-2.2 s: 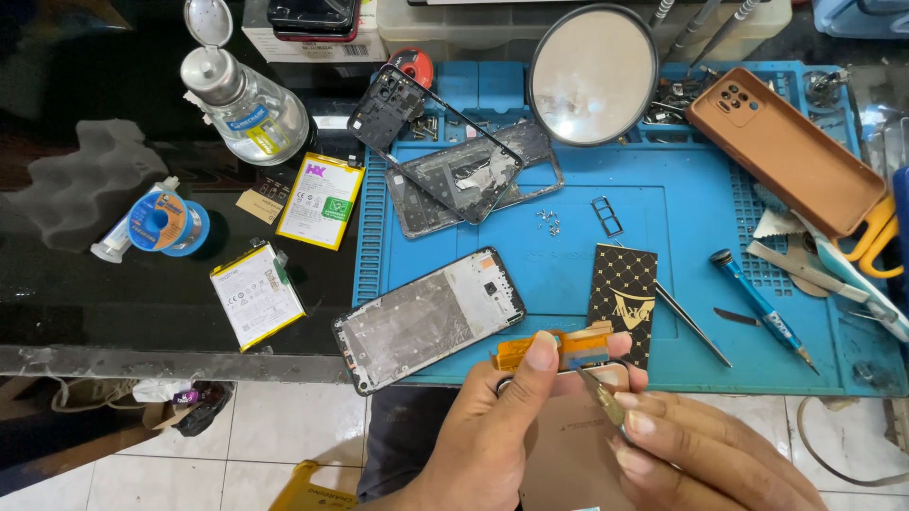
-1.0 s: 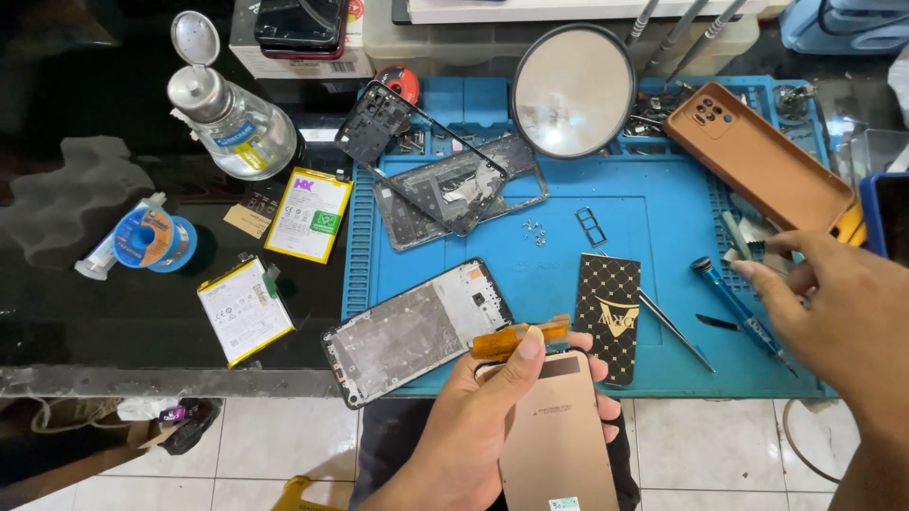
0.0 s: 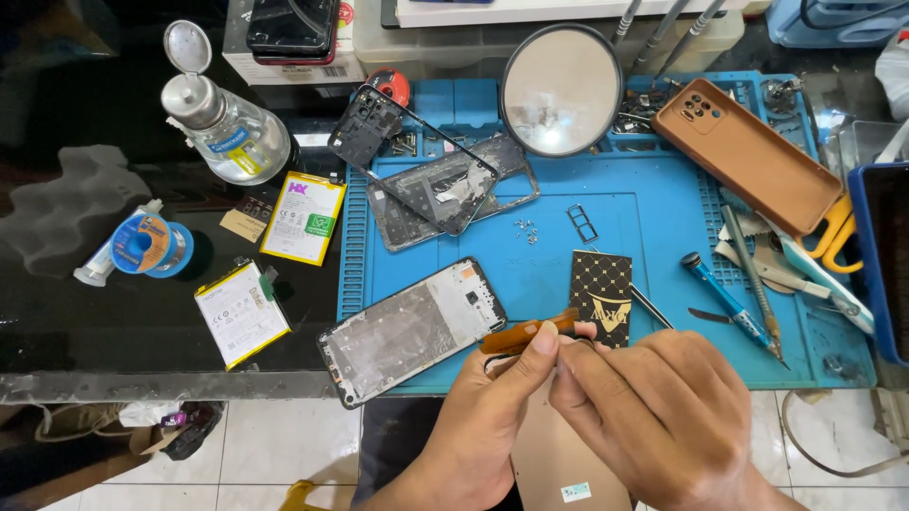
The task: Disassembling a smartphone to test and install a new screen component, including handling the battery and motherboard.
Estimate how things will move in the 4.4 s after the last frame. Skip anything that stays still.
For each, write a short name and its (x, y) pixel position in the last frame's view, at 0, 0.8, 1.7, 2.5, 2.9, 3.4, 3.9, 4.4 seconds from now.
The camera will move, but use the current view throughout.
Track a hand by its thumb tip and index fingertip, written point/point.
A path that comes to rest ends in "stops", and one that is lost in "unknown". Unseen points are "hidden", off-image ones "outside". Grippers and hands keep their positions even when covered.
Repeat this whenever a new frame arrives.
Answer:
replacement phone screen with copper-colored back: (557, 454) (550, 447) (553, 458) (540, 466) (534, 464) (533, 466) (568, 464) (560, 462)
left hand: (552, 330)/(585, 337) (537, 337)/(591, 341) (472, 325)/(595, 322) (463, 342)/(597, 329) (459, 339)/(595, 325) (458, 344)/(583, 320) (568, 379)/(575, 308) (513, 346)/(559, 295)
right hand: (560, 357)/(570, 351) (734, 265)/(756, 235) (598, 464)/(586, 361) (574, 437)/(572, 428) (561, 465)/(566, 425) (561, 468)/(563, 419) (657, 458)/(659, 391) (602, 389)/(605, 323)

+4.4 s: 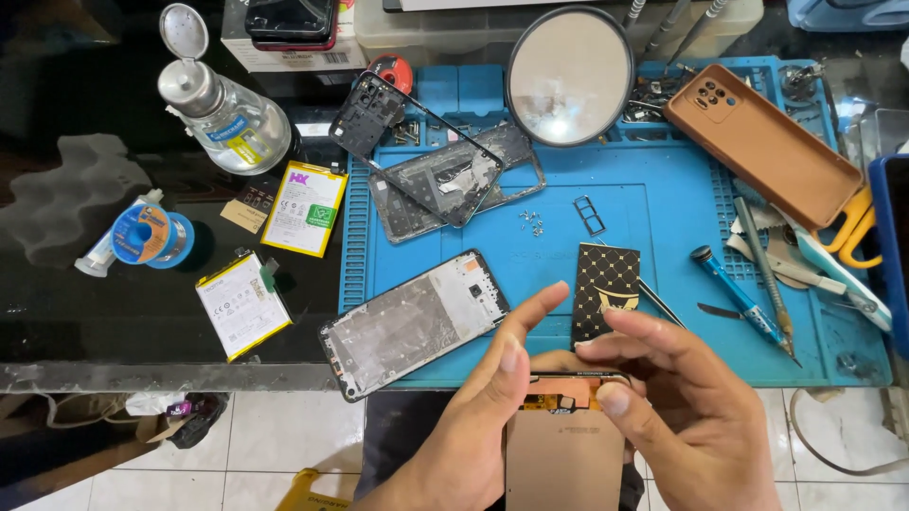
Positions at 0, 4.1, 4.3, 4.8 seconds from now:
replacement phone screen with copper-colored back: (564, 461) (677, 338) (675, 343) (634, 339)
left hand: (516, 343)/(565, 290) (567, 323)/(582, 302) (590, 332)/(606, 314) (593, 332)/(614, 307)
right hand: (608, 387)/(612, 319) outside (732, 381)/(712, 392) (609, 363)/(641, 328)

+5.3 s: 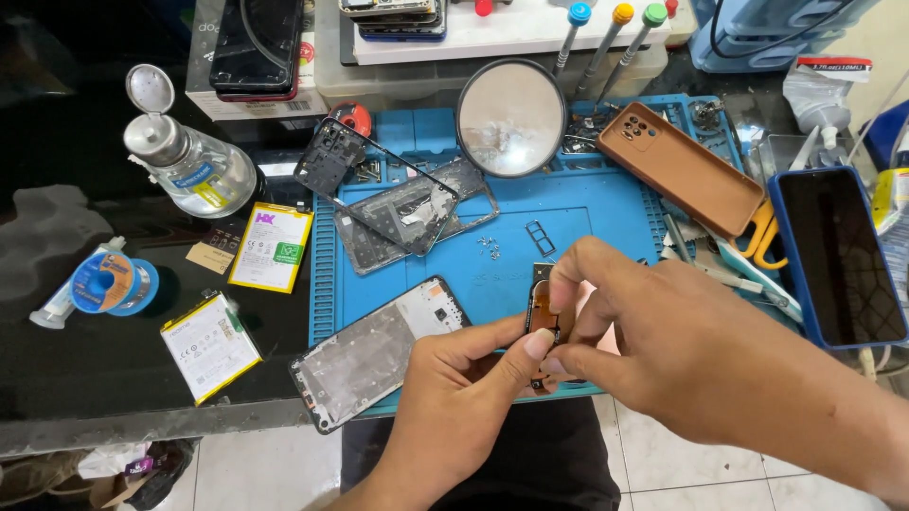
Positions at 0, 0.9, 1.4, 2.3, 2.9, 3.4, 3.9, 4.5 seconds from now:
replacement phone screen with copper-colored back: (585, 338) (587, 305) (581, 309) (618, 398) (708, 281) (674, 319) (583, 393) (546, 331)
phone chassis with motherboard: (375, 353) (375, 353) (375, 353) (375, 353) (393, 334) (418, 355) (478, 362) (469, 315)
left hand: (546, 340)/(565, 312) (468, 309)/(495, 309) (502, 332)/(505, 297) (511, 347)/(519, 355) (413, 360)/(360, 318) (369, 340)/(383, 356) (477, 364)/(463, 385) (449, 314)/(395, 264)
right hand: (569, 354)/(571, 317) (660, 276)/(644, 222) (655, 277)/(649, 209) (717, 388)/(584, 339) (726, 289)/(732, 278) (692, 328)/(674, 344) (593, 384)/(570, 382) (548, 324)/(517, 333)

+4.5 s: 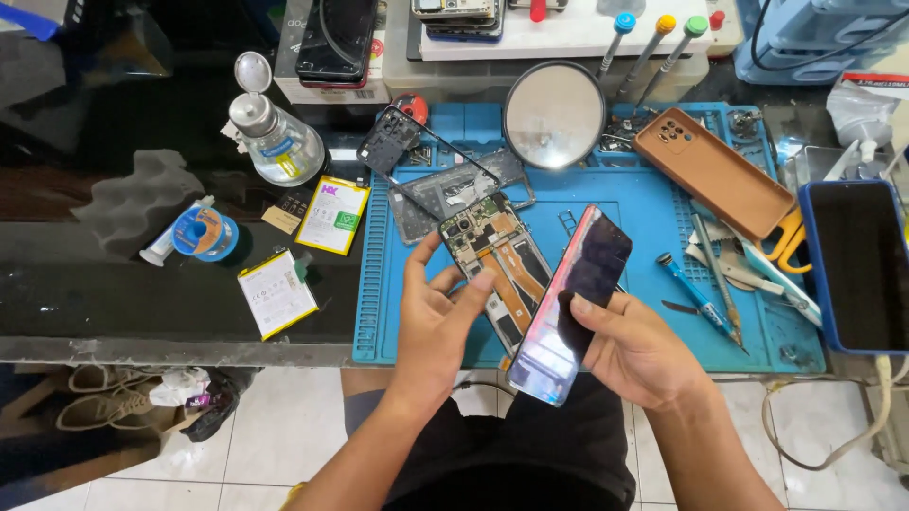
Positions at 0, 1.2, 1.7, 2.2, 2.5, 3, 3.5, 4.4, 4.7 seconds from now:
replacement phone screen with copper-colored back: (571, 305) (561, 306) (531, 307) (521, 301) (520, 293) (510, 284) (508, 272) hidden hidden
phone chassis with motherboard: (504, 281) (483, 303) (458, 308) (459, 312) (465, 302) (459, 292) (474, 281) (472, 259) (412, 287)
left hand: (487, 278)/(442, 235) (454, 225)/(540, 247) (450, 233)/(543, 260) (455, 239)/(550, 252) (464, 240)/(549, 249) (462, 226)/(556, 239) (480, 225)/(534, 225) (420, 216)/(500, 198) (371, 231)/(423, 201)
right hand: (574, 299)/(544, 305) (555, 341)/(570, 263) (528, 340)/(532, 253) (520, 333)/(534, 243) (524, 323)/(544, 240) (512, 307)/(555, 230) (512, 313)/(523, 256) (515, 279)/(485, 260) (502, 253)/(493, 272)

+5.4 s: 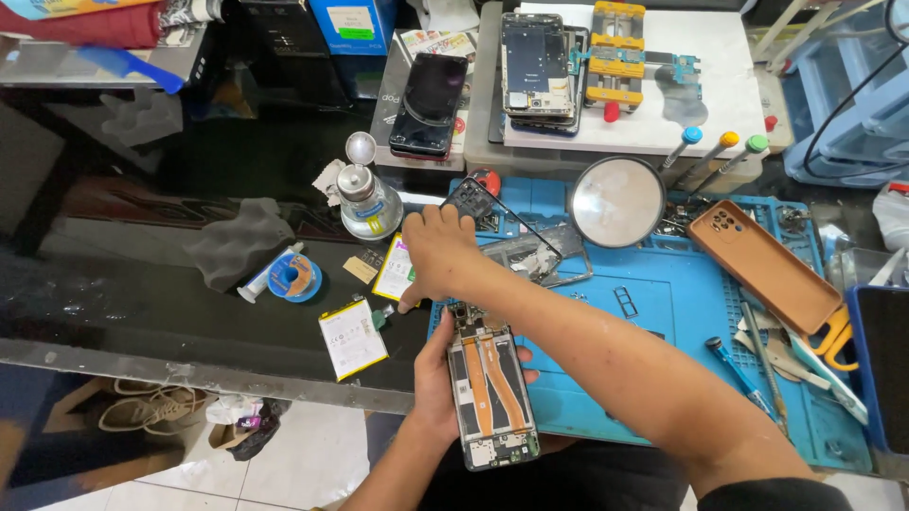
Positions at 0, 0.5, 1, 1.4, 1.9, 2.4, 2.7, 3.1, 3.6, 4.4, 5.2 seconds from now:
phone chassis with motherboard: (489, 383) (491, 388) (476, 369) (520, 343) (539, 343) (542, 361) (543, 357) (548, 357) (551, 355) (561, 305) (557, 310)
yellow-edged battery with purple HX logo: (398, 270) (400, 272) (584, 297) (580, 393) (587, 365) stops
left hand: (445, 311)/(515, 327) (454, 317)/(509, 325) (440, 306)/(482, 276) (475, 261)/(553, 274) (494, 266)/(572, 281) (510, 283)/(572, 288) (509, 282)/(571, 285) (504, 278)/(581, 300) (504, 277)/(583, 299) (524, 229)/(588, 235) (517, 239)/(577, 247)
right hand: (399, 312)/(417, 243) (402, 309)/(409, 236) (598, 283)/(584, 266) (568, 364)/(566, 335) (597, 386)/(601, 365) (578, 436)/(578, 428) (579, 433)/(580, 427) (609, 430)/(591, 406) (609, 432)/(592, 406) (607, 367)/(603, 365) (598, 366)/(597, 368)

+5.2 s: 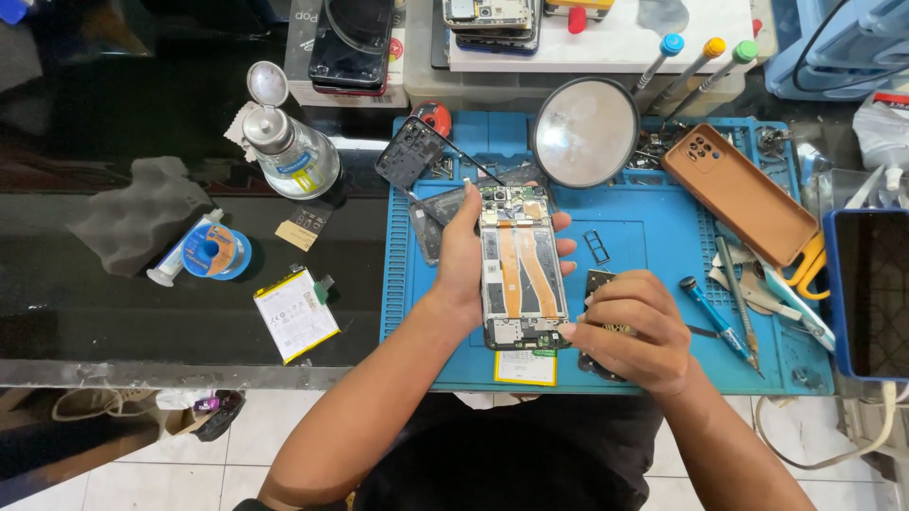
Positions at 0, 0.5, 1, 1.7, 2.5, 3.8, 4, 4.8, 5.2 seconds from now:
phone chassis with motherboard: (521, 267) (524, 272) (523, 271) (482, 248) (470, 217) (484, 221) (512, 238) (532, 249) (530, 247)
yellow-edged battery with purple HX logo: (525, 363) (525, 363) (525, 363) (525, 363) (526, 344) (556, 365) (603, 290) (526, 262) (524, 257)
left hand: (472, 185)/(543, 189) (477, 188)/(548, 193) (478, 187)/(549, 189) (411, 163)/(492, 150) (397, 136)/(499, 145) (470, 159)/(516, 177) (480, 160)/(536, 180) (494, 173)/(551, 183) (561, 229)/(559, 201)
right hand: (568, 329)/(568, 331) (575, 334)/(569, 337) (574, 337)/(567, 338) (604, 318)/(615, 317) (525, 375)/(563, 297) (581, 375)/(565, 364) (624, 309)/(618, 272) (544, 273)/(554, 233) (540, 272)/(573, 228)

